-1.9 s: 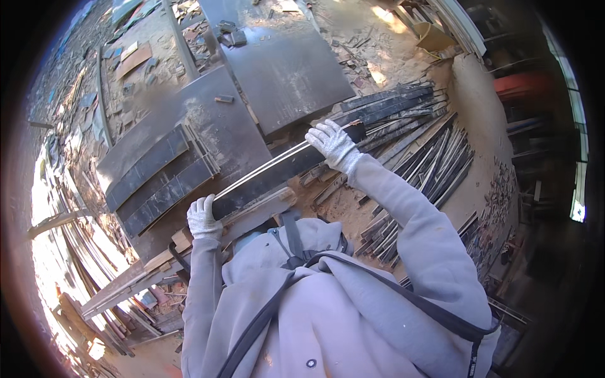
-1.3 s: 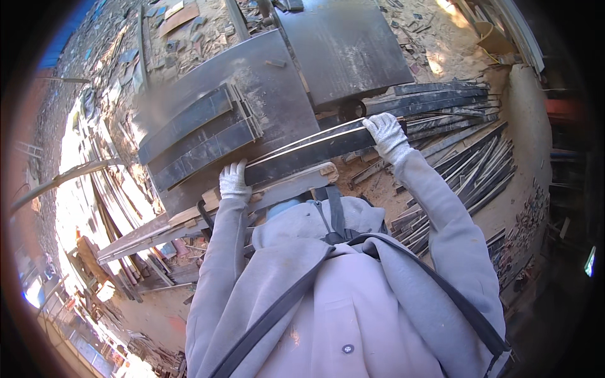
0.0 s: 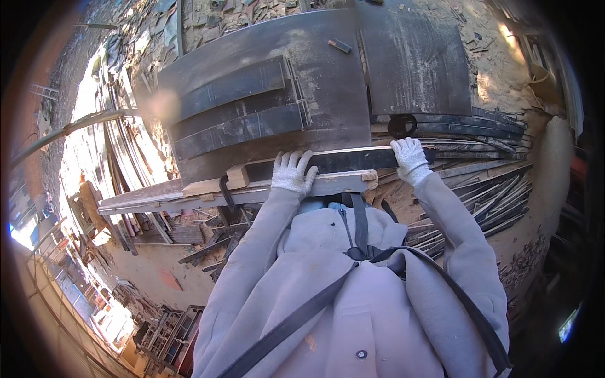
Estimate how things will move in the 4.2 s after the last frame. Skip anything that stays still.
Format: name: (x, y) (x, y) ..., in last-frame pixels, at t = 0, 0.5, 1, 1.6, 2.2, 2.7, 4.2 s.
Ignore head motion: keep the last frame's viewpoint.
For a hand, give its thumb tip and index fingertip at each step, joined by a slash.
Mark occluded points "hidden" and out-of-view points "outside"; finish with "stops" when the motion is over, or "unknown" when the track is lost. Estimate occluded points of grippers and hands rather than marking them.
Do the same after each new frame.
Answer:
bundle of black plywood strips: (340, 161) (346, 144) (338, 138) (330, 132) (320, 142) (323, 154) (251, 94)
short black plywood offcut: hidden hidden hidden hidden (461, 194) (510, 112) (510, 112)
small black plywood scrap: hidden hidden hidden hidden (421, 124) (413, 67) hidden
sliding metal saw table with fence: (265, 104) (269, 92) (266, 83) (267, 80) (267, 78) (277, 89) (264, 92)
left hand: (315, 170)/(310, 151) (312, 154)/(309, 140) (308, 147)/(305, 135) (310, 140)/(307, 128) (311, 147)/(309, 135) (313, 158)/(313, 145) (221, 120)/(222, 99)
right hand: (401, 164)/(392, 142) (408, 151)/(404, 125) (407, 141)/(405, 119) (407, 139)/(410, 120) (441, 151)/(460, 147) (407, 85)/(426, 74) (427, 95)/(460, 90)

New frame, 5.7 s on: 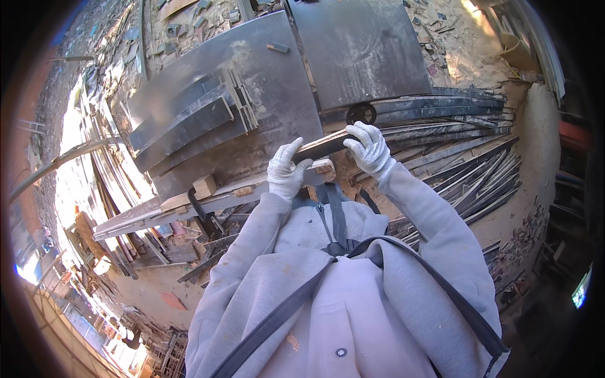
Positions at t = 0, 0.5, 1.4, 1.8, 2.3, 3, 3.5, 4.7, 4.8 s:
bundle of black plywood strips: (185, 131) (185, 131) (185, 131) (185, 131) (185, 131) (180, 139) (241, 151) (340, 108) (341, 107)
short black plywood offcut: (323, 146) (331, 147) (344, 232) (410, 184) (303, 196) hidden hidden hidden hidden
short split plywood piece: hidden hidden (332, 177) (276, 176) (322, 180) hidden hidden hidden hidden
left hand: (313, 164)/(298, 138) (346, 171)/(317, 127) (344, 210)/(328, 147) (286, 205)/(292, 171) (308, 194)/(321, 184) (199, 182)/(210, 168) (254, 134)/(238, 130) (370, 130)/(355, 104) (371, 129)/(355, 103)
right hand: (351, 147)/(347, 139) (341, 178)/(339, 153) (353, 222)/(342, 166) (420, 204)/(401, 169) (341, 188)/(342, 162) (229, 131)/(224, 101) (305, 218)/(308, 181) (357, 212)/(372, 174) (358, 211)/(373, 173)

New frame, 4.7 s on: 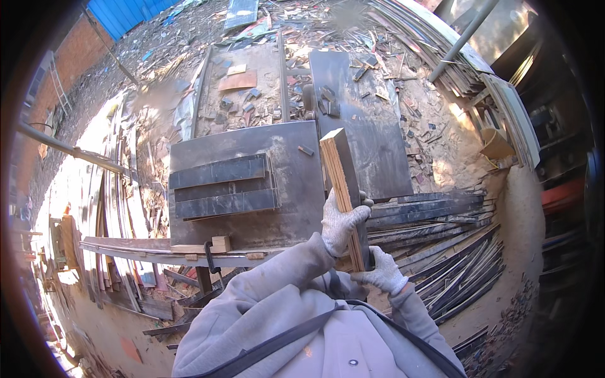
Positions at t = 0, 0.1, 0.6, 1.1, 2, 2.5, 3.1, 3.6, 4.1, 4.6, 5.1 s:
bundle of black plywood strips: (348, 197) (348, 196) (348, 199) (368, 212) (344, 179) (349, 175) (351, 174) (347, 169) (347, 168) (366, 188) (351, 177)
sliding metal saw table with fence: (248, 184) (248, 184) (248, 184) (248, 189) (245, 202) stops
left hand: (367, 209)/(358, 194) (367, 209)/(358, 193) (364, 205)/(357, 193) (292, 255)/(289, 254) (343, 166)/(341, 172) (341, 162)/(340, 168) (342, 160)/(339, 164) (341, 158)/(335, 163) (344, 152)/(338, 160) (345, 163)/(360, 170) (344, 158)/(345, 167)
right hand: (351, 278)/(363, 252) (352, 277)/(365, 251) (355, 272)/(365, 251) (367, 268)/(375, 254) (365, 225)/(378, 210) (366, 221)/(380, 203) (368, 218)/(380, 201) (365, 212)/(379, 196) (361, 215)/(377, 200) (385, 236)/(363, 232) (368, 226)/(381, 207)

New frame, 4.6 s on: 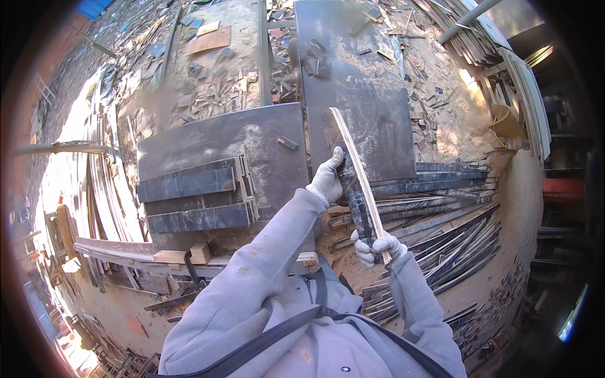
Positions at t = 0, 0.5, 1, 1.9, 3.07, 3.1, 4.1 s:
bundle of black plywood strips: (359, 184) (344, 159) (342, 155) (341, 146) (337, 186) (331, 187) (277, 228)
left hand: (335, 146)/(354, 152) (335, 131)/(337, 140) (335, 125)/(337, 135) (331, 116)/(333, 126) (335, 182)/(336, 168) (334, 190)/(327, 178) (181, 184)/(194, 180)
right hand: (378, 244)/(353, 233) (360, 217)/(377, 195) (361, 212)/(376, 192) (359, 202)/(377, 180) (347, 253)/(357, 231) (346, 253)/(356, 232) (327, 240)/(322, 221)

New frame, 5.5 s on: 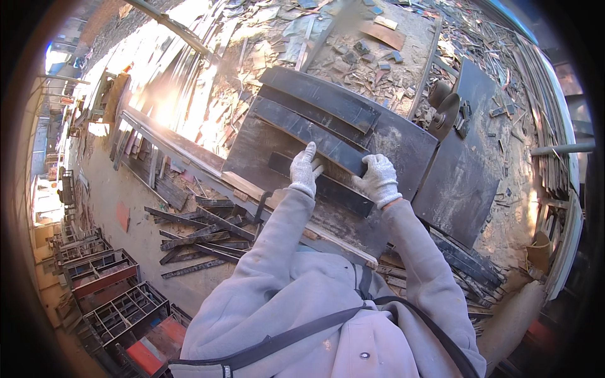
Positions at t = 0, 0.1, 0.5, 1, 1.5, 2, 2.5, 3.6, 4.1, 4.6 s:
bundle of black plywood strips: (312, 137) (315, 151) (376, 196) (431, 219) (433, 220) (444, 209) (441, 193) (452, 211) (441, 205) (445, 198)
left hand: (310, 143)/(309, 148) (308, 142)/(311, 147) (390, 180)/(380, 178) (436, 246)/(439, 227) (437, 235)/(441, 221) (439, 190)/(431, 198) (435, 177)/(425, 182) (443, 172)/(448, 187) (439, 178)/(434, 187) (444, 172)/(437, 180)
right hand: (355, 178)/(365, 164) (357, 199)/(370, 186) (387, 268)/(401, 255) (390, 279)/(424, 253) (397, 272)/(414, 264) (418, 254)/(437, 248) (431, 239)/(447, 233) (434, 254)/(430, 242) (419, 254)/(443, 245) (430, 248)/(446, 242)

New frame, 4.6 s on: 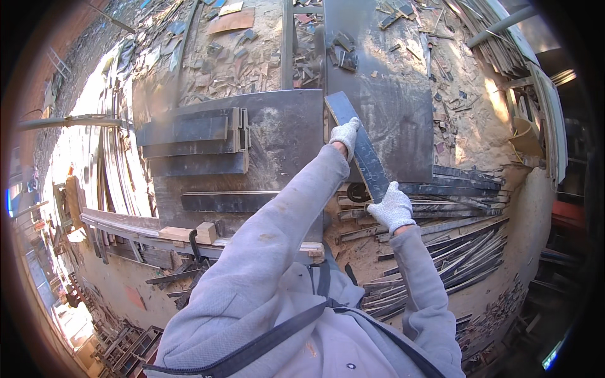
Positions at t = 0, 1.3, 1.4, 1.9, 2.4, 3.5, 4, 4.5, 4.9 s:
bundle of black plywood strips: (360, 147) (358, 145) (359, 145) (361, 142) (350, 174) (208, 209) (201, 207) stops
bundle of black plywood strips: (198, 164) (198, 164) (198, 164) (198, 164) (198, 164) (198, 164) (194, 163) (198, 183) (259, 232)
left hand: (354, 117)/(355, 128) (355, 114)/(351, 124) (356, 114)/(351, 124) (352, 107)/(351, 118) (353, 160)/(342, 165) (225, 205)/(206, 177) (208, 150)/(212, 162) (243, 174)/(234, 171) (207, 156)/(215, 120)
right hand: (374, 207)/(392, 191) (369, 204)/(390, 185) (369, 204)/(391, 184) (365, 197)/(386, 180) (368, 231)/(381, 210) (258, 175)/(274, 152) (260, 155)/(271, 145) (271, 205)/(266, 162) (324, 247)/(320, 224)

